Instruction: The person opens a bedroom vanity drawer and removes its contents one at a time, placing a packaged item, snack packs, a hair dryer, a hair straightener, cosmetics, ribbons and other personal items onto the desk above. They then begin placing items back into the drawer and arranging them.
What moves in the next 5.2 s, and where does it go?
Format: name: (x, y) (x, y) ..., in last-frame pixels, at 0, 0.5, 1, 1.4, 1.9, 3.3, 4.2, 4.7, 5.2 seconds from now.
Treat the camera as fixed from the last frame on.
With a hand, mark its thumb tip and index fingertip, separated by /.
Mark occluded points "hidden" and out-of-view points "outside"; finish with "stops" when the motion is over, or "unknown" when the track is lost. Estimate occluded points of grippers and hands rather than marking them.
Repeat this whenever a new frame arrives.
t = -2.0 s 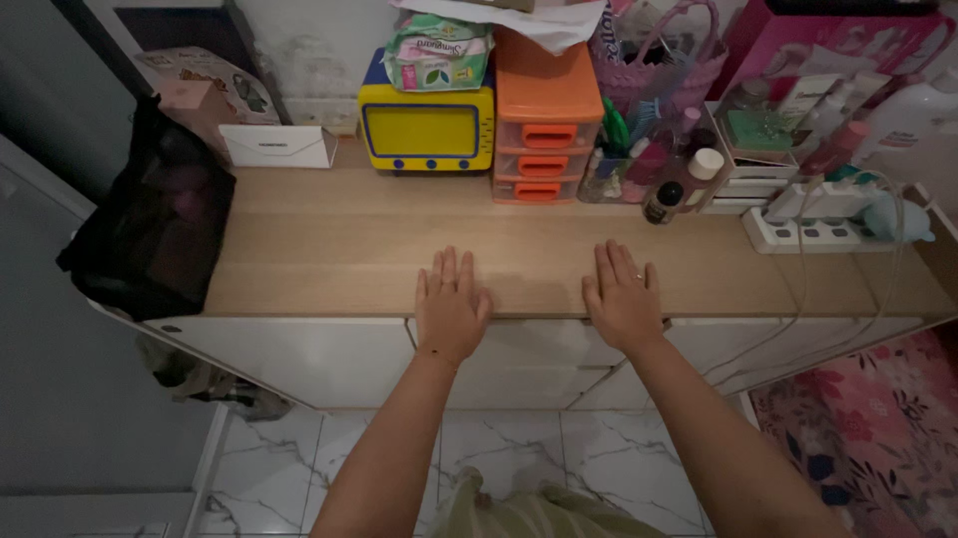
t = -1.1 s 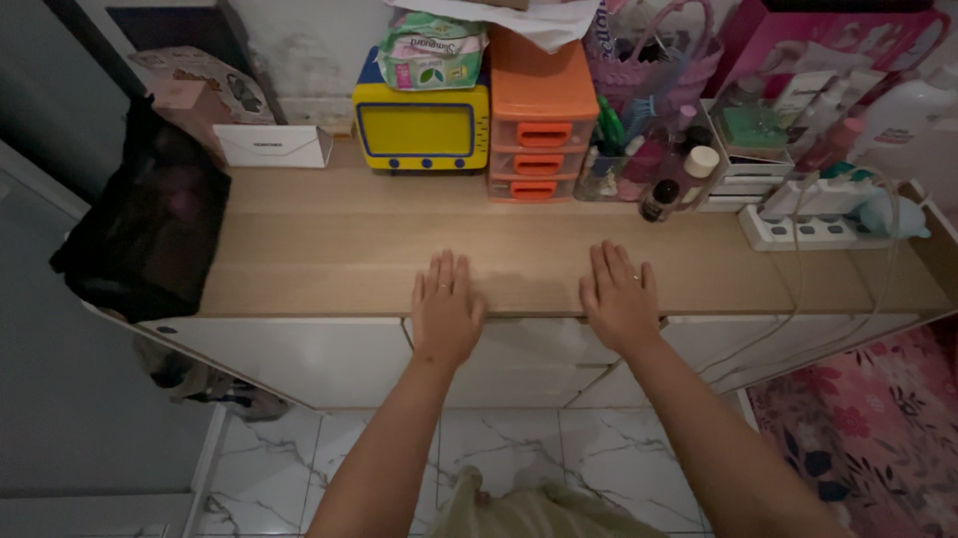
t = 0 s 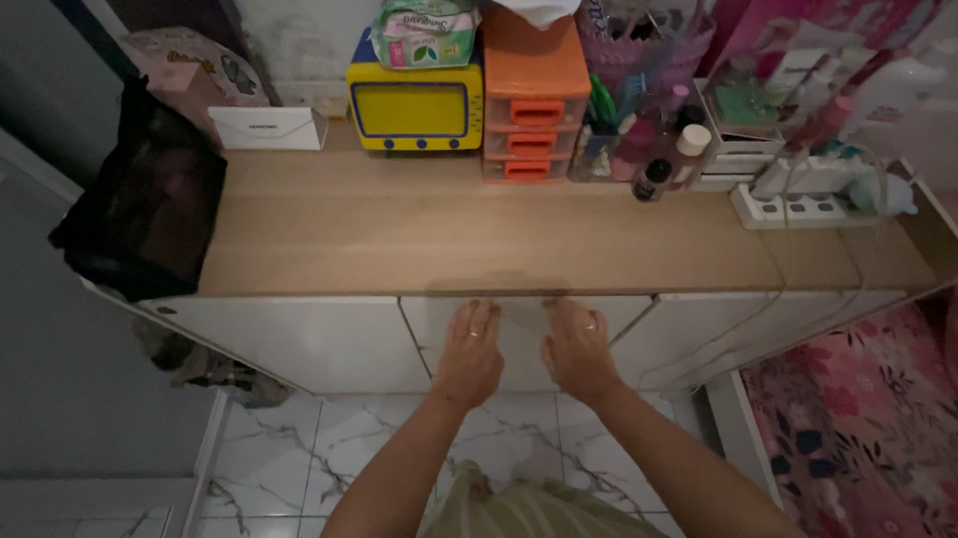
wooden drawer with white front: (524, 323) (529, 321) (526, 364) (528, 402) (530, 410) stops
clear zip pouch with white label: hidden hidden (531, 329) (531, 329) (531, 329) (483, 284) (370, 223) stops
left hand: (491, 346)/(493, 302) (485, 344)/(486, 313) (496, 386)/(474, 399) (513, 471)/(492, 495) (511, 506)/(493, 523) (489, 328)/(450, 297) (320, 224)/(297, 211) (489, 349)/(470, 317) (510, 360)/(501, 343)
right hand: (546, 340)/(550, 301) (549, 348)/(559, 309) (544, 413)/(558, 409) (557, 493)/(568, 485) (568, 510)/(573, 512) (532, 280)/(515, 290) (564, 341)/(593, 320) (543, 347)/(602, 315) (535, 342)/(592, 317)

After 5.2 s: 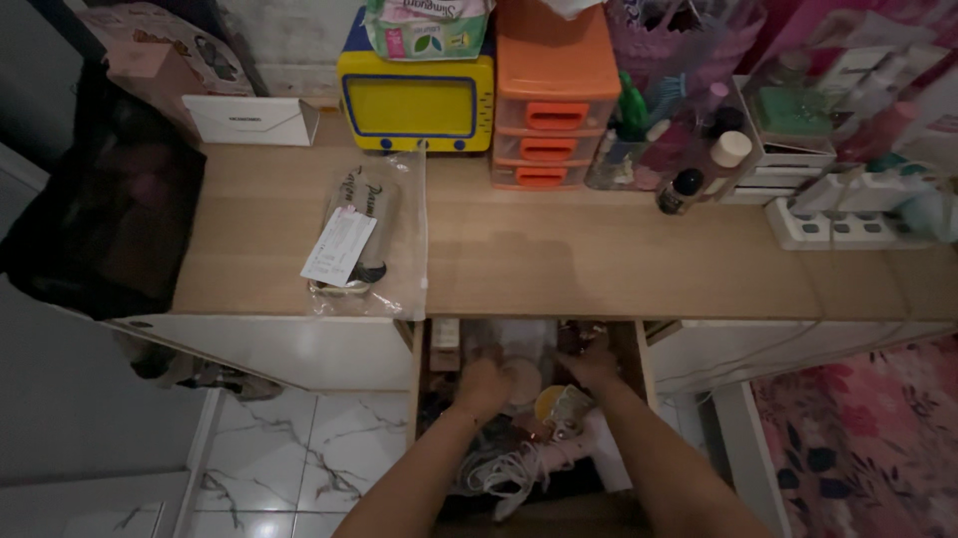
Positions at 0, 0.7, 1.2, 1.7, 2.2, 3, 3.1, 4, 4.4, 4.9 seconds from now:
bunch of brown snack packs: (584, 339) (572, 365) (551, 271) (462, 239) stops
bunch of white plastic pouches with cosmetics: (516, 339) (516, 339) (516, 339) (516, 339) (517, 342) (507, 369) (513, 376) (606, 248) (614, 224) (603, 235)
left hand: (512, 366)/(503, 347) (537, 364)/(525, 335) (532, 278)/(507, 231) (437, 246)/(424, 212) (476, 362)/(479, 348) (471, 356)/(452, 315) (494, 369)/(462, 316) (547, 314)/(526, 273) (559, 250)/(535, 213) (533, 243)/(524, 210)
right hand: (539, 347)/(600, 321) (583, 381)/(596, 339) (554, 284)/(555, 249) (528, 235)/(517, 205) (533, 334)/(536, 321) (534, 375)/(535, 353) (543, 392)/(543, 372) (637, 251)/(624, 240) (635, 228)/(629, 217) (615, 241)/(607, 233)

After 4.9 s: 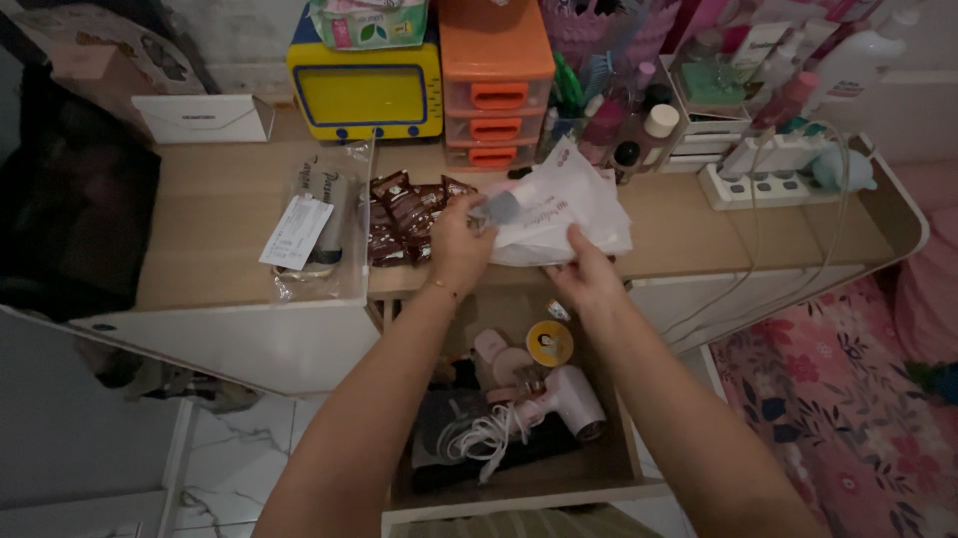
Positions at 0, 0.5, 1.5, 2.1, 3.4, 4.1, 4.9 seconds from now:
bunch of white plastic pouches with cosmetics: (557, 211) (536, 212) stops
clear bag of grey and white cables: (445, 420) (445, 420) (452, 405) (220, 179) (206, 241) stops
pink hair dryer with white cord: (570, 400) (570, 400) (574, 394) (572, 398) (631, 232) (611, 201) (607, 202)
left hand: (495, 226)/(484, 196) (489, 315)/(492, 292) (447, 437)/(461, 355) (264, 190)/(173, 157) (444, 285)/(448, 259) (496, 335)/(501, 296) (452, 363)/(423, 301)
right hand: (572, 220)/(565, 214) (540, 314)/(526, 316) (518, 430)/(502, 408) (533, 435)/(500, 403) (686, 189)/(670, 189) (669, 187)/(660, 189) (695, 224)/(706, 227)

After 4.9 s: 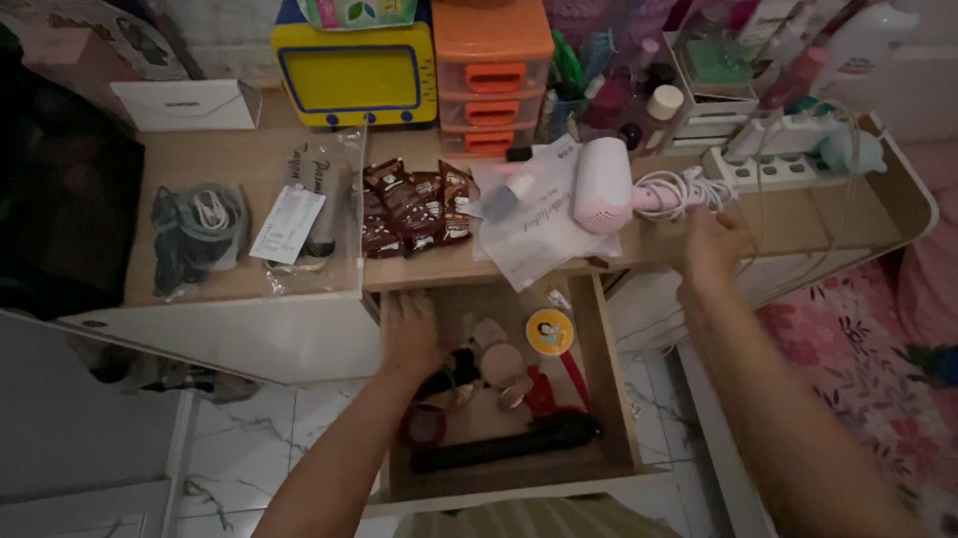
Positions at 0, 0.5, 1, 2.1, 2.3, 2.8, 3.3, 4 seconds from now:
beige and brown cosmetic boxes: (407, 311) (415, 314) (423, 320) (457, 344) (370, 243) (218, 133) (258, 134) (256, 147)
white jar with yellow lid: (549, 332) (547, 331) (540, 349) (544, 279) (482, 221) (413, 172) (413, 152) (413, 152)
left hand: (451, 353)/(421, 290) (455, 319)/(414, 284) (465, 338)/(444, 284) (460, 402)/(467, 324) (392, 289)/(394, 222) (258, 146)/(214, 111) (294, 170)/(278, 104) (476, 366)/(483, 356)
right hand: (698, 208)/(708, 212) (541, 361)/(543, 321) (528, 352)/(524, 318) (554, 324)/(534, 250) (486, 262)/(473, 184) (405, 203)/(414, 142) (452, 200)/(437, 178) (497, 391)/(483, 331)

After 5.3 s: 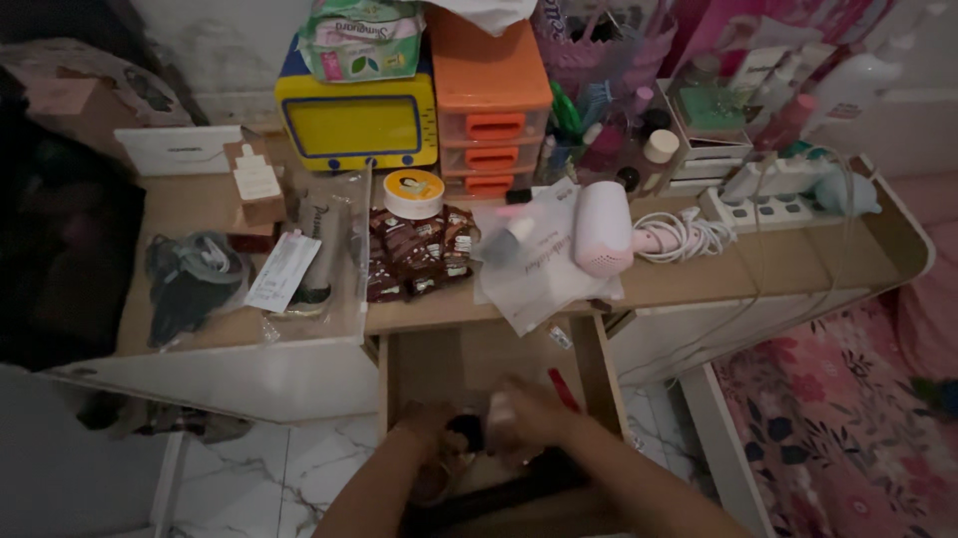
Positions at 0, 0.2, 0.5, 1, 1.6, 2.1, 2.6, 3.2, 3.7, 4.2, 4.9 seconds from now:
beige and pink makeup compacts: (506, 418) (521, 408) (632, 272) (667, 191) (668, 194) (667, 203) stops
bunch of hair ties and clips: (454, 442) (453, 448) (457, 462) (423, 318) (169, 214) (186, 225) stops
rose gold wristwatch: (516, 448) (516, 448) (516, 448) (516, 448) (516, 448) (516, 448) (512, 441) (511, 415) (620, 174) (556, 182) (556, 206)
small brown hair clip: hidden hidden hidden hidden (413, 407) (413, 407) (415, 408) (419, 405) (417, 401) (418, 395) (125, 276)
left hand: (456, 461)/(454, 429) (450, 471)/(461, 427) (459, 484)/(467, 459) (419, 362)/(420, 298) (199, 207)/(90, 183) (144, 211)/(93, 175) (455, 438)/(459, 416) (440, 415)/(435, 397) (435, 430)/(422, 413) (447, 409)/(439, 409) (125, 279)/(104, 283)
right hand: (498, 435)/(495, 408) (517, 419)/(513, 378) (647, 251)/(627, 250) (666, 176)/(700, 162) (658, 181)/(687, 180) (699, 204)/(715, 187) (510, 474)/(491, 451) (524, 394)/(511, 401) (610, 160)/(612, 148) (534, 206)/(540, 199) (600, 278)/(590, 255)

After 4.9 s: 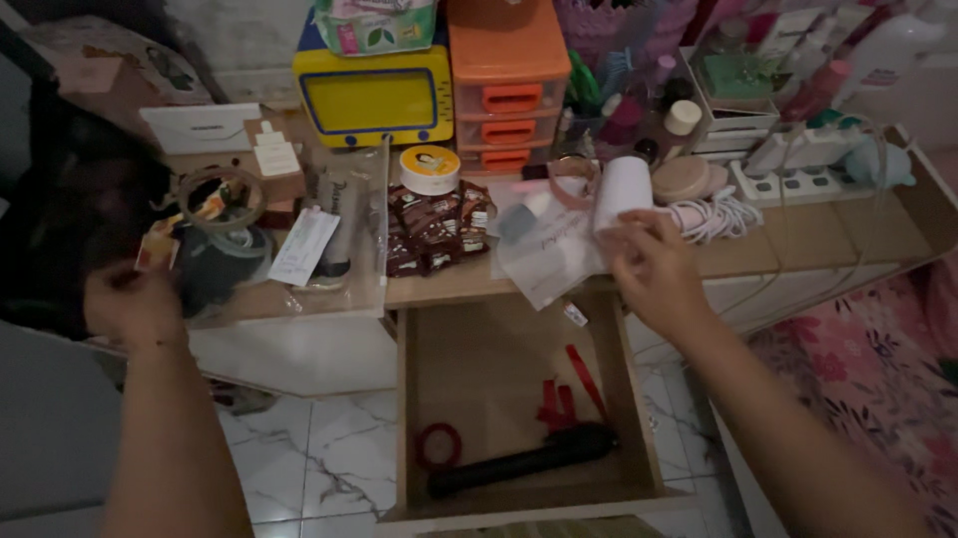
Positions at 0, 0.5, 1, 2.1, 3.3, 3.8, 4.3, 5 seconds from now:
small brown hair clip: (154, 254) (160, 263) (169, 276) stops
red ribbon roll: (439, 445) (439, 445) (440, 432) (470, 385) (550, 456) (545, 459) (484, 391) (357, 155)
red ribbon strip: (573, 395) (573, 395) (573, 395) (573, 395) (584, 412) (578, 410) (539, 352) (397, 240)
black hair straightener: (522, 462) (522, 462) (522, 462) (510, 455) (630, 165) (481, 198) (455, 205) (448, 194)
left hand: (155, 256)/(136, 260) (174, 297)/(161, 280) (471, 435)/(465, 432) (458, 355)/(478, 368) (561, 489)/(574, 448) (547, 488)/(565, 448) (491, 414)/(499, 353) (373, 175)/(344, 133)
right hand: (617, 255)/(607, 232) (568, 377)/(558, 352) (542, 337)/(540, 323) (562, 457)/(538, 425) (684, 267)/(690, 198) (576, 235)/(565, 179) (533, 220)/(526, 182) (511, 220)/(517, 175)

